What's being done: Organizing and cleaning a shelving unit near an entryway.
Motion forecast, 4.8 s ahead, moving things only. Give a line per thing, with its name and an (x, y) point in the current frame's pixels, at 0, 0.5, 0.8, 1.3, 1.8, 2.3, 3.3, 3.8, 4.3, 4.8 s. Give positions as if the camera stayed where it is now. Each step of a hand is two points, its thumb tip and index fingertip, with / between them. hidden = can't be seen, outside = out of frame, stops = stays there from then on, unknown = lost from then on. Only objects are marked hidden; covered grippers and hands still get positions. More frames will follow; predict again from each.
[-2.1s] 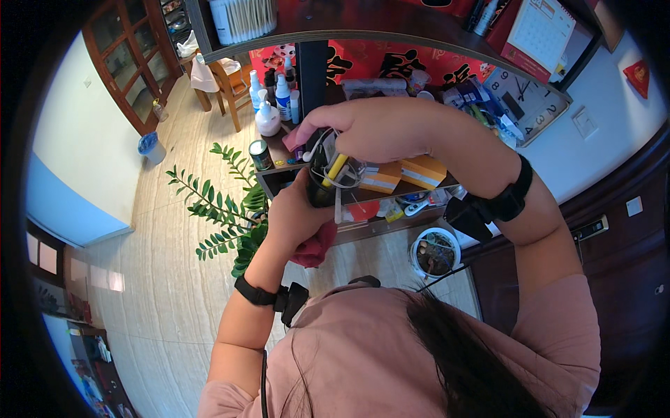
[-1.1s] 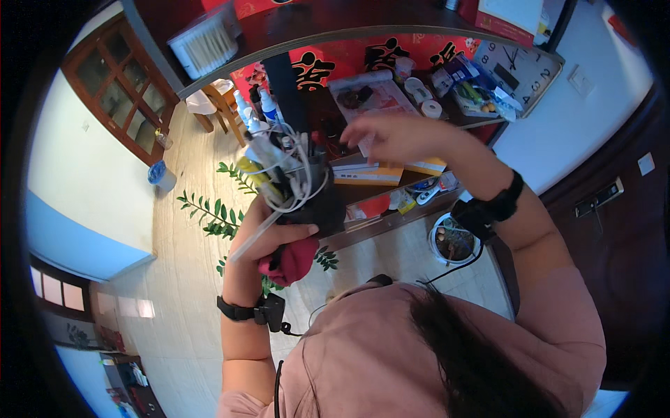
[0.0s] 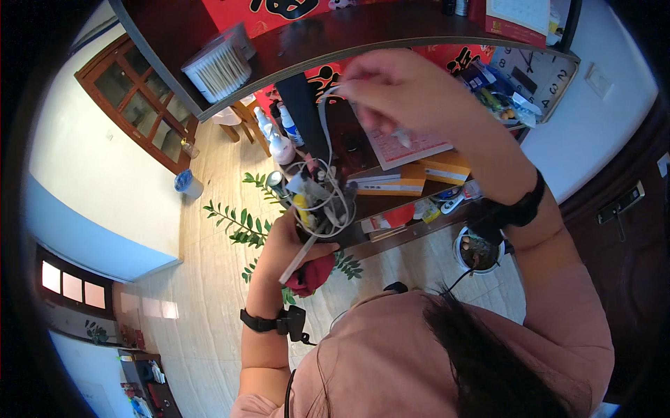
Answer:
black mesh pen holder with pens: (326, 209) (331, 209) (332, 211) (334, 216) (356, 235) (349, 209) (306, 107) outside outside (219, 9)
white cable: (329, 172) (308, 195) (313, 173) (321, 172) (348, 196) (349, 210) outside outside outside hidden
pink cleaning cloth: (312, 274) (316, 271) (314, 275) (312, 278) (319, 284) (326, 271) (295, 269) (289, 281) stops
left hand: (334, 248)/(324, 214) (339, 246)/(327, 207) (341, 252)/(330, 213) (337, 261)/(327, 205) (352, 271)/(356, 220) (354, 253)/(349, 204) (309, 249)/(289, 168) (295, 254)/(278, 203) (291, 259)/(274, 210) (293, 260)/(277, 209)
right hand: (343, 93)/(345, 100) (358, 160)/(351, 165) (351, 155)/(324, 138) (390, 206)/(368, 187) (356, 131)/(333, 130) (325, 164)/(290, 157) (333, 174)/(303, 103) (212, 9)/outside (203, 17)/outside (219, 28)/outside

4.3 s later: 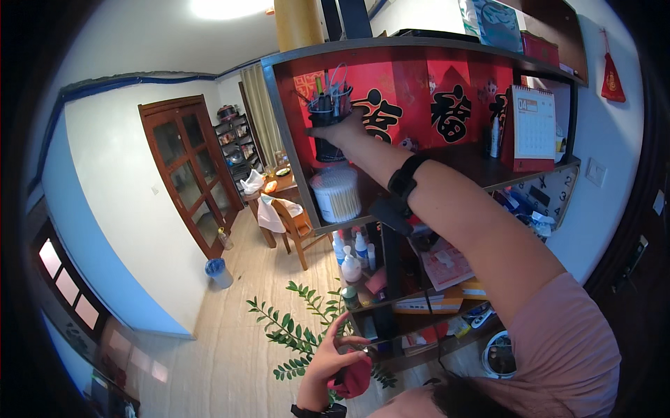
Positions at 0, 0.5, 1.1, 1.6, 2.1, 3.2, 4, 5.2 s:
black mesh pen holder with pens: (332, 125) (326, 133) (328, 139) stops
white cable: (335, 84) hidden hidden (306, 94) stops
pink cleaning cloth: (353, 376) (354, 377) (366, 371) (423, 318) (484, 157) (478, 170) (370, 181) (462, 166)
left hand: (364, 355)/(348, 316) (366, 356)/(351, 315) (378, 350)/(366, 311) (420, 293)/(411, 280) (376, 269)/(358, 271) (388, 255)/(365, 247) (387, 258)/(361, 252) (383, 259)/(359, 250)
right hand: (310, 134)/(352, 114) (319, 149)/(351, 123) (370, 162)/(383, 133) (473, 270)/(460, 252) (478, 167)/(482, 130) (483, 180)/(482, 173) (368, 188)/(358, 183) (474, 177)/(465, 173)

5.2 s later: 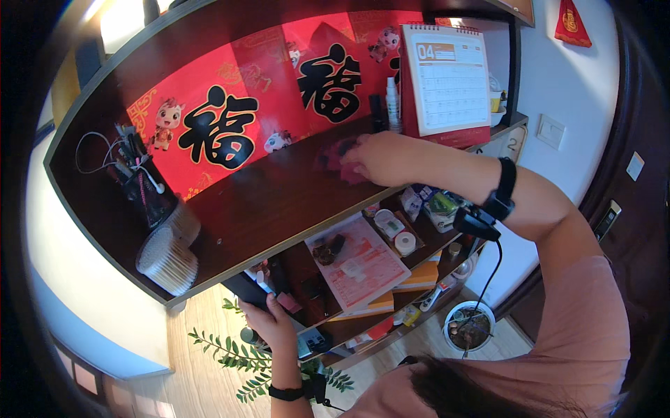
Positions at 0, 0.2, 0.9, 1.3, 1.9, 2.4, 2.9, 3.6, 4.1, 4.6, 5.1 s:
pink cleaning cloth: (340, 161) (360, 169) (385, 176) (385, 176) (385, 176) (385, 176) hidden hidden hidden hidden hidden
red and white desk calendar: (448, 86) (448, 86) (441, 89) (440, 84) (530, 246) (448, 328) (468, 360) (461, 385) (441, 388) (426, 389) (426, 398)
left hand: (268, 296)/(240, 291) (265, 297)/(238, 292) (280, 309)/(241, 314) (295, 319)/(266, 311) (333, 324)/(337, 323) (421, 351)/(415, 333) (446, 388)/(432, 372) (434, 413)/(426, 394) (413, 415)/(408, 395) (398, 411)/(393, 392) (392, 410)/(386, 392)
right hand: (361, 173)/(351, 167) (388, 186)/(369, 178) (479, 110)/(498, 101) (481, 96)/(475, 93) (558, 254)/(549, 247) (480, 308)/(471, 314) (496, 340)/(494, 340) (488, 365)/(487, 355) (477, 378)/(480, 375) (466, 375)/(467, 373) (477, 351)/(471, 362)

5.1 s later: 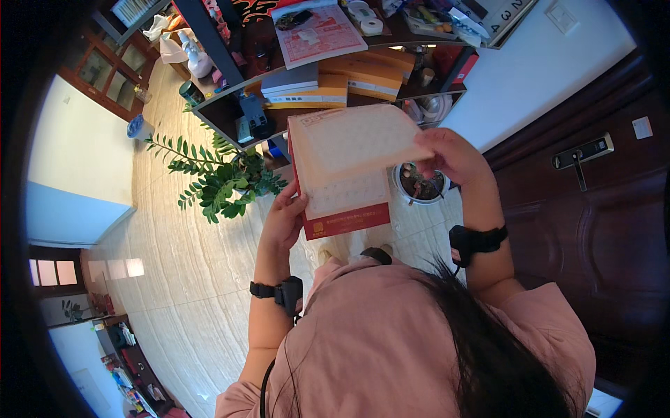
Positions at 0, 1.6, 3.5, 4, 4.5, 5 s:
red and white desk calendar: (343, 176) (343, 195) (334, 196) (346, 199) (346, 213) (349, 214)
left hand: (306, 193)/(307, 173) (301, 214)/(306, 195) (298, 217)/(300, 196) (308, 223)/(312, 204) (311, 230)/(317, 212) (324, 223)/(331, 216)
right hand: (417, 137)/(408, 156) (393, 148)/(389, 148) (408, 109)/(398, 114) (369, 132)/(371, 147) (375, 130)/(374, 134) (363, 111)/(369, 113)

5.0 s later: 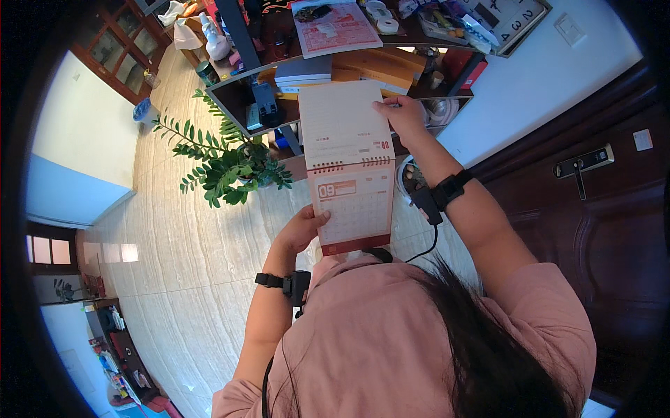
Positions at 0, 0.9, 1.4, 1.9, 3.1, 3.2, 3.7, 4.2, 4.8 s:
red and white desk calendar: (354, 205) (344, 204) (349, 197) (349, 203) (312, 159) (305, 152) outside hidden outside
left hand: (328, 212)/(335, 206) (321, 208)/(326, 198) (323, 209)/(331, 195) (319, 201)/(328, 189) (278, 172)/(288, 158) (271, 173)/(283, 157) (226, 191)/(245, 179) (214, 189)/(229, 179) (233, 174)/(246, 166)
right hand: (375, 105)/(380, 107) (379, 94)/(380, 84) (368, 118)/(373, 141) (367, 117)/(367, 124) (366, 124)/(351, 140) (354, 139)/(340, 126) outside unknown

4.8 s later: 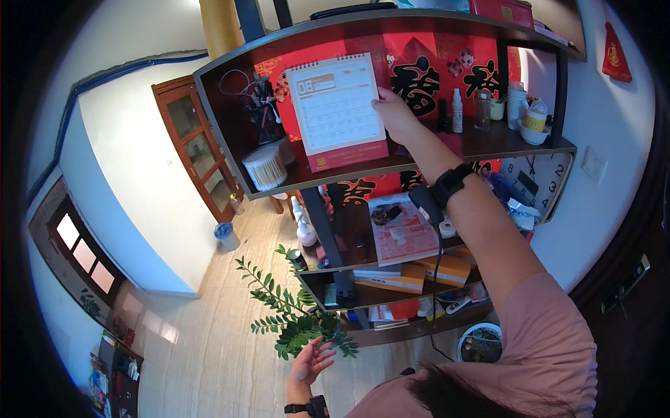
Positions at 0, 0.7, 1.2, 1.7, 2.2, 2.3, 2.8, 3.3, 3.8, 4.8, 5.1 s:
pink cleaning cloth: (450, 143) (421, 162) (445, 153) (442, 153) (446, 154) (445, 154) (444, 154) (445, 152) (445, 153) (433, 140) (416, 131)
small white spray bottle: (457, 112) (457, 112) (457, 112) (464, 104) (413, 105) (400, 110) (383, 124) stops
small black bottle: (443, 115) (443, 115) (443, 115) (443, 115) (443, 115) (443, 115) (443, 115) (438, 118) (399, 128) stops
left hand: (310, 345)/(321, 339) (358, 261)/(354, 257) (445, 165)/(437, 140) (452, 172)/(444, 144) (456, 172)/(448, 143) (456, 172)/(446, 143) (452, 172)/(444, 143) (451, 172)/(443, 143) (451, 173)/(443, 144) (446, 173)/(433, 158) (444, 174)/(433, 164)
right hand: (369, 102)/(361, 93) (414, 150)/(415, 145) (456, 112)/(461, 106) (463, 118)/(463, 112) (418, 119)/(410, 113) (403, 123)/(397, 119) (394, 118)/(392, 112) (428, 125)/(432, 121) (402, 134)/(409, 130) (442, 152)/(433, 145) (420, 138)/(419, 137)

